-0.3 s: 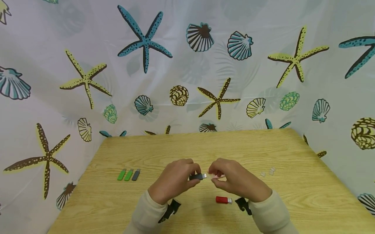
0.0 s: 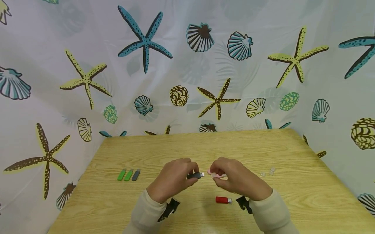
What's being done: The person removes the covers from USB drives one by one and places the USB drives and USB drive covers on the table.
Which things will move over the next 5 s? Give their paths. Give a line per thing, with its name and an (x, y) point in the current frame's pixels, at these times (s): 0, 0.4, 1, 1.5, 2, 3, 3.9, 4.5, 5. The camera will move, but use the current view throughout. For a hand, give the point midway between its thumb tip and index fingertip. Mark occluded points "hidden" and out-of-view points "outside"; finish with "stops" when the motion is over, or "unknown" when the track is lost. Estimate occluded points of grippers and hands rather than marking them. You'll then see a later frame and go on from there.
gray USB drive: (196, 175) (191, 173) (185, 169) (180, 167) (170, 164) (153, 163) (147, 165) hidden hidden
clear USB cap: (213, 175) (217, 172) (222, 166) (227, 163) (233, 162) (242, 159) (250, 157) hidden hidden
left hand: (198, 175) (194, 173) (188, 169) (184, 168) (174, 164) (158, 163) (149, 167) (149, 169) (149, 171)
right hand: (212, 173) (215, 171) (220, 164) (225, 162) (231, 160) (240, 158) (246, 156) (252, 158) (258, 162)

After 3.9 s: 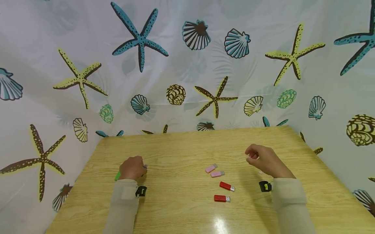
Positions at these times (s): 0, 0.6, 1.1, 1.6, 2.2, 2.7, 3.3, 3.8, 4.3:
left hand: (147, 168) (146, 170) (146, 172) (146, 172) (145, 174) (146, 174) (151, 170) (159, 166) (167, 166)
right hand: (244, 155) (250, 157) (256, 160) (257, 161) (258, 165) (258, 165) (256, 162) (250, 159) (244, 158)

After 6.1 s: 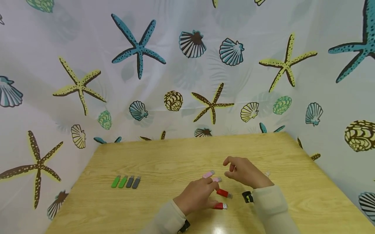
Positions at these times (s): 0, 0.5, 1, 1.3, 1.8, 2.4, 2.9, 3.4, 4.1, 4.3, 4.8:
red USB drive: (219, 206) (219, 206) (219, 205) (219, 205) (215, 198) (207, 186) (201, 182) (199, 182) (197, 185) stops
clear USB cap: (226, 206) (226, 206) (225, 206) (226, 205) (220, 198) (214, 186) (207, 181) (206, 181) (205, 185) stops
left hand: (218, 193) (220, 198) (217, 201) (217, 201) (215, 196) (207, 183) (201, 180) (199, 180) (198, 182) (200, 182) (201, 186)
right hand: (223, 167) (223, 167) (223, 167) (223, 168) (222, 168) (218, 171) (209, 177) (204, 182) (201, 186) stops

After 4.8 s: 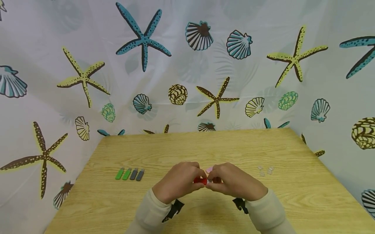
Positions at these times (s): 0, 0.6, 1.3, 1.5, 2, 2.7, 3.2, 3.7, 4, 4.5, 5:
red USB drive: (202, 181) (202, 181) (201, 182) (201, 183) (201, 182) (202, 179) (202, 178) (201, 178) (201, 177) (198, 174) (188, 171)
clear USB cap: (209, 181) (209, 182) (209, 183) (208, 183) (208, 181) (209, 178) (209, 178) (209, 178) (210, 177) (215, 175) (219, 172)
left hand: (206, 180) (205, 181) (206, 182) (205, 183) (204, 182) (204, 178) (204, 178) (204, 177) (203, 176) (201, 175) (192, 171)
right hand: (207, 183) (208, 183) (207, 183) (206, 184) (207, 183) (208, 178) (208, 177) (209, 178) (210, 177) (213, 173) (217, 170)

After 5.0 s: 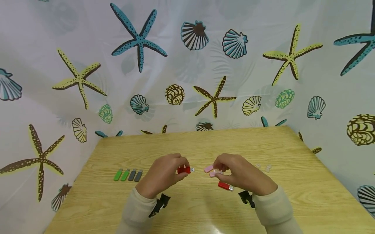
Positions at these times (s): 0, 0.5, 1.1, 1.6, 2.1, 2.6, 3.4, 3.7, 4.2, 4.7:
red USB drive: (186, 170) (179, 168) (168, 165) (159, 165) (155, 166) (153, 166) (151, 167) stops
clear USB cap: (216, 171) (219, 169) (225, 165) (230, 161) (236, 159) (239, 159) hidden hidden hidden hidden
left hand: (190, 171) (183, 168) (173, 166) (164, 167) (159, 166) (158, 167) (156, 168) (155, 168) stops
right hand: (214, 170) (217, 168) (223, 164) (227, 161) (233, 159) (236, 159) (246, 158) stops

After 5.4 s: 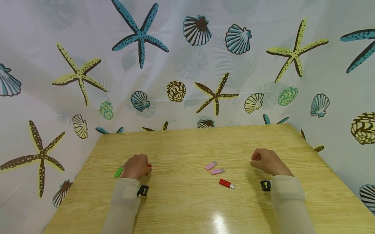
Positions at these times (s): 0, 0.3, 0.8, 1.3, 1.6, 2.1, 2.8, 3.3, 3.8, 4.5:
red USB drive: (149, 166) (149, 168) (149, 170) (148, 172) (148, 173) (148, 173) (146, 175) stops
right hand: (249, 160) (249, 161) (250, 162) (251, 164) (251, 164) (252, 164) (252, 163) (252, 163) (250, 162) (243, 166)

